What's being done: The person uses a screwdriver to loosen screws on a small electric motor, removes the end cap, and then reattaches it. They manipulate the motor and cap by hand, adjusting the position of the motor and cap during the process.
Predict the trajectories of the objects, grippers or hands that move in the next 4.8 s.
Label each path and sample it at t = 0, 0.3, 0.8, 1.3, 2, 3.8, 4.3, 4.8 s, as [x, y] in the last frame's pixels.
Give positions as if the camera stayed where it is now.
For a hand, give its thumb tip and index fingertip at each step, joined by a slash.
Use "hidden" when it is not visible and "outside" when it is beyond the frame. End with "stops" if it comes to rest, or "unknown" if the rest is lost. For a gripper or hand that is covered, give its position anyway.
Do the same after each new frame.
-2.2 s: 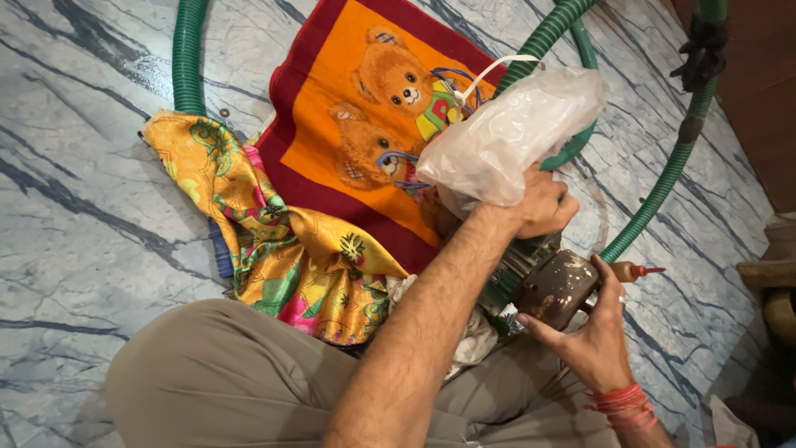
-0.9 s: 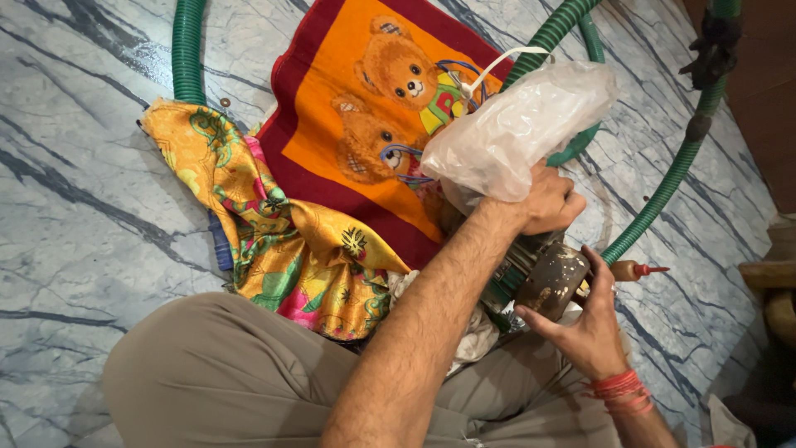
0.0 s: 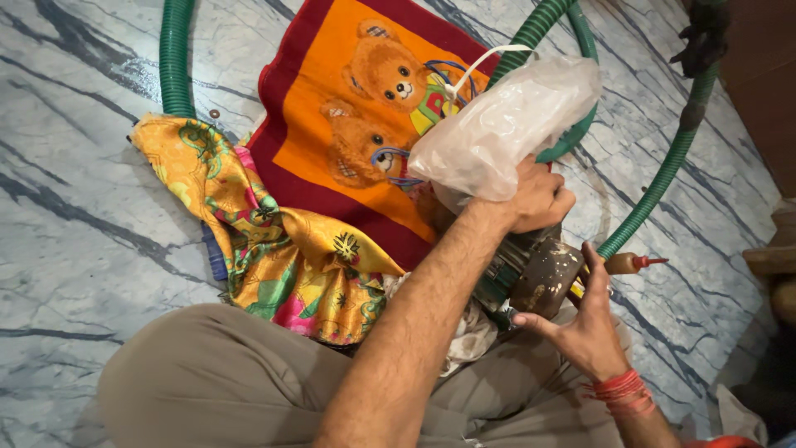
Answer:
small electric pump motor: [512, 249] [514, 249] [513, 242] [506, 238] [505, 218] stops
brown paint-chipped motor end cap: [547, 279] [550, 279] [549, 262] stops
small screw: hidden hidden hidden hidden hidden [651, 187] [592, 206] [548, 249]
left hand: [563, 195]/[547, 196] [568, 192]/[551, 191] [561, 186]/[543, 191] [568, 185]/[556, 185] [579, 188]/[569, 184] [451, 218]/[457, 204] [541, 204]/[545, 181] [542, 247]/[545, 233]
right hand: [515, 319]/[588, 243] [519, 326]/[595, 248] [528, 333]/[608, 263] [522, 318]/[609, 261] [524, 315]/[608, 267] [651, 185]/[653, 186] [599, 211]/[597, 204] [556, 257]/[549, 247]

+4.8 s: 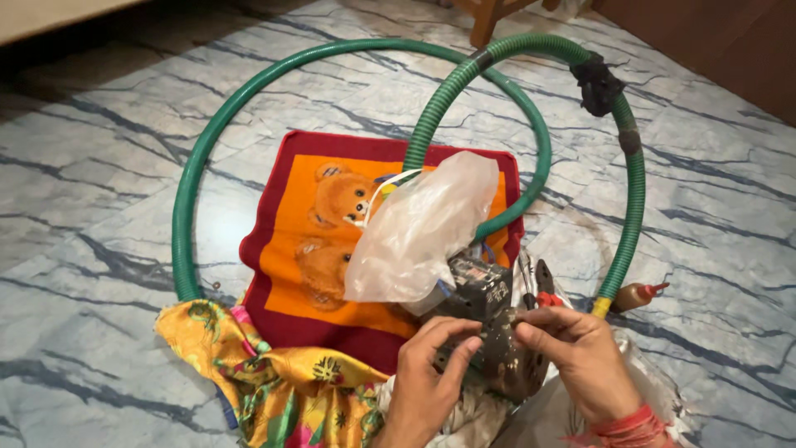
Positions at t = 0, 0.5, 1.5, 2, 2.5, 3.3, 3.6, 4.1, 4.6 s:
small screw: [514, 324] [496, 356] [498, 355] [496, 357] [497, 360] [501, 362] stops
left hand: [476, 340]/[475, 325] [485, 366]/[487, 356] [483, 360]/[493, 350] [488, 367]/[488, 358] [487, 369]/[488, 358] [491, 370]/[491, 362] stops
right hand: [522, 331]/[516, 321] [513, 366]/[505, 351] [520, 358]/[505, 352] [510, 369]/[504, 355] [511, 378]/[507, 363] [515, 375]/[510, 360] [518, 370]/[514, 361] stops

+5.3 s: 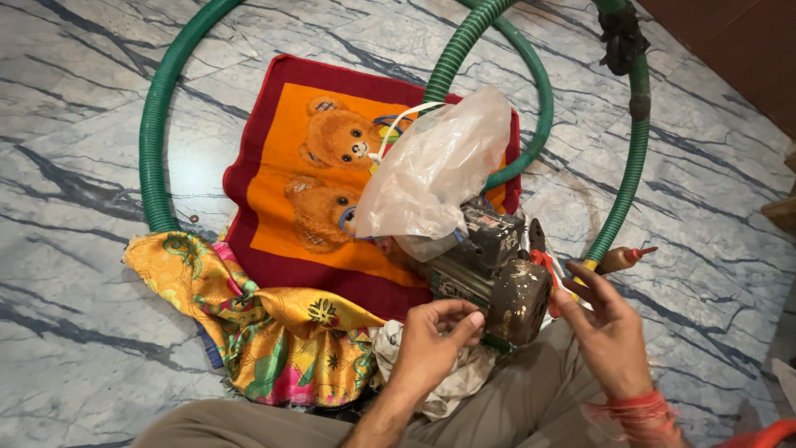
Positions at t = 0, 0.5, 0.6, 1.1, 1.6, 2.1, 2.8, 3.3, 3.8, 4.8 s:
brown paint-chipped motor end cap: [520, 300] [514, 293] [514, 293] [513, 290] [510, 290] stops
small screw: [480, 312] [488, 309] [491, 309] [490, 307] [490, 300] [491, 303] stops
left hand: [480, 316]/[481, 315] [484, 314]/[485, 312] [486, 315]/[487, 311] [486, 314]/[484, 309] stops
right hand: [560, 296]/[570, 265] [513, 343]/[539, 258] [512, 342]/[539, 258] [507, 346]/[538, 256] [505, 346]/[535, 256] stops

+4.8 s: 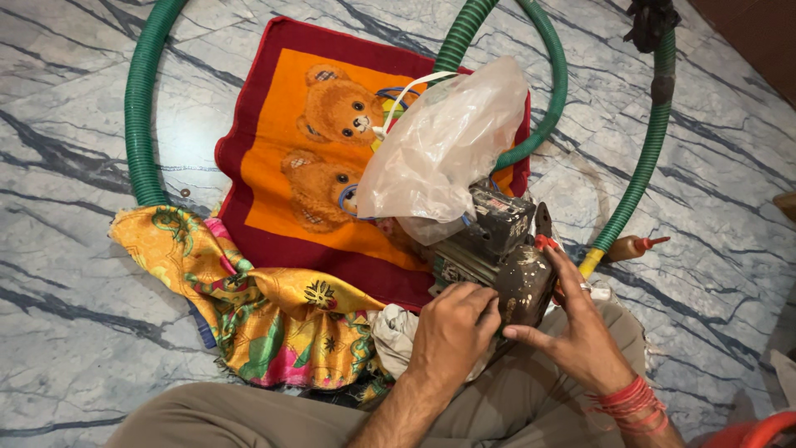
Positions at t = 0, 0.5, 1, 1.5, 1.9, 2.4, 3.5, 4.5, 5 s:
right hand: [506, 333]/[548, 244] [506, 331]/[548, 244] [506, 331]/[548, 243] [506, 331]/[549, 242] [507, 330]/[550, 243] [506, 331]/[551, 243] [509, 327]/[552, 243] [506, 311]/[535, 265] [513, 309]/[526, 273]

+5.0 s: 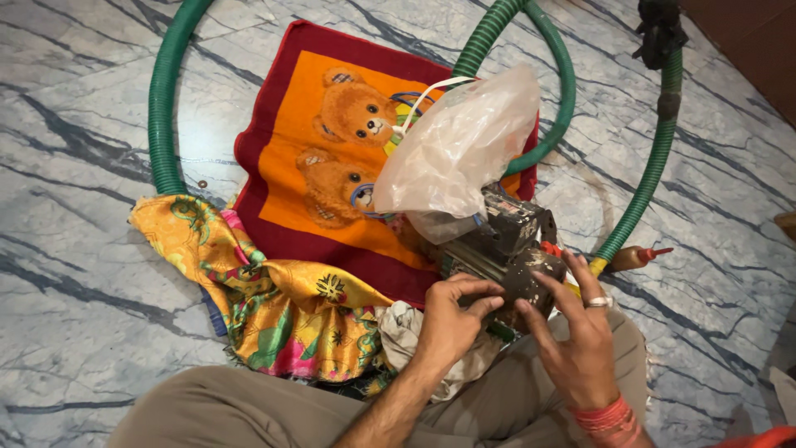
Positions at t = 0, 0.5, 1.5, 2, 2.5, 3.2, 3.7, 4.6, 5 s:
small screw: [505, 296] [500, 292] [503, 289] [498, 289] [499, 291] [514, 301] [520, 305] stops
left hand: [496, 303]/[497, 290] [497, 299]/[495, 291] [498, 295]/[496, 289] [495, 292]/[495, 292] [497, 296]/[499, 294] [506, 305]/[508, 304] stops
right hand: [518, 308]/[533, 273] [511, 306]/[506, 285] [511, 301]/[511, 283] [504, 312]/[505, 288] [506, 310]/[509, 288] [519, 314]/[520, 297] stops

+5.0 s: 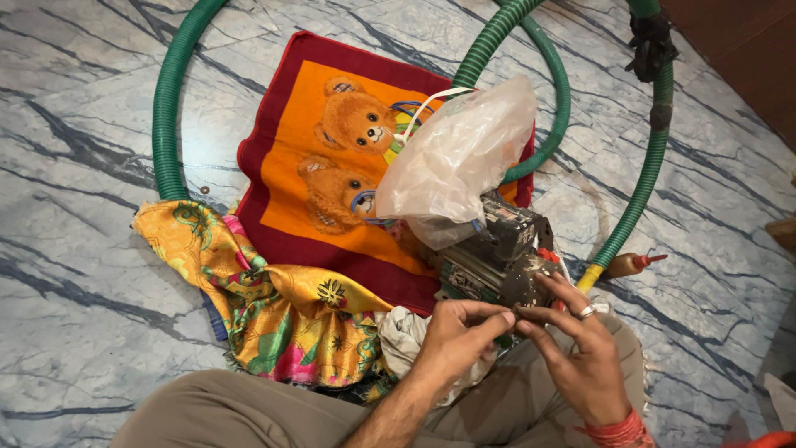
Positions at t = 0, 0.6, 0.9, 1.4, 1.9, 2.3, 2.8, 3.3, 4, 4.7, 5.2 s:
small screw: [515, 315] [478, 298] [487, 301] [493, 297] [493, 297] [495, 297] stops
left hand: [510, 316]/[512, 315] [475, 301]/[475, 300] [484, 305]/[483, 303] [491, 302]/[488, 298] [491, 303]/[487, 299] [493, 302]/[490, 298] [497, 305]/[491, 304] [500, 308]/[493, 313] [500, 309]/[496, 302] stops
right hand: [523, 327]/[523, 305] [508, 338]/[570, 251] [504, 331]/[552, 252] [506, 331]/[551, 255] [507, 329]/[550, 255] [509, 330]/[551, 255] [512, 328]/[552, 254] [512, 328]/[550, 253] [510, 327]/[552, 255] [504, 329]/[550, 253] [502, 329]/[549, 253]

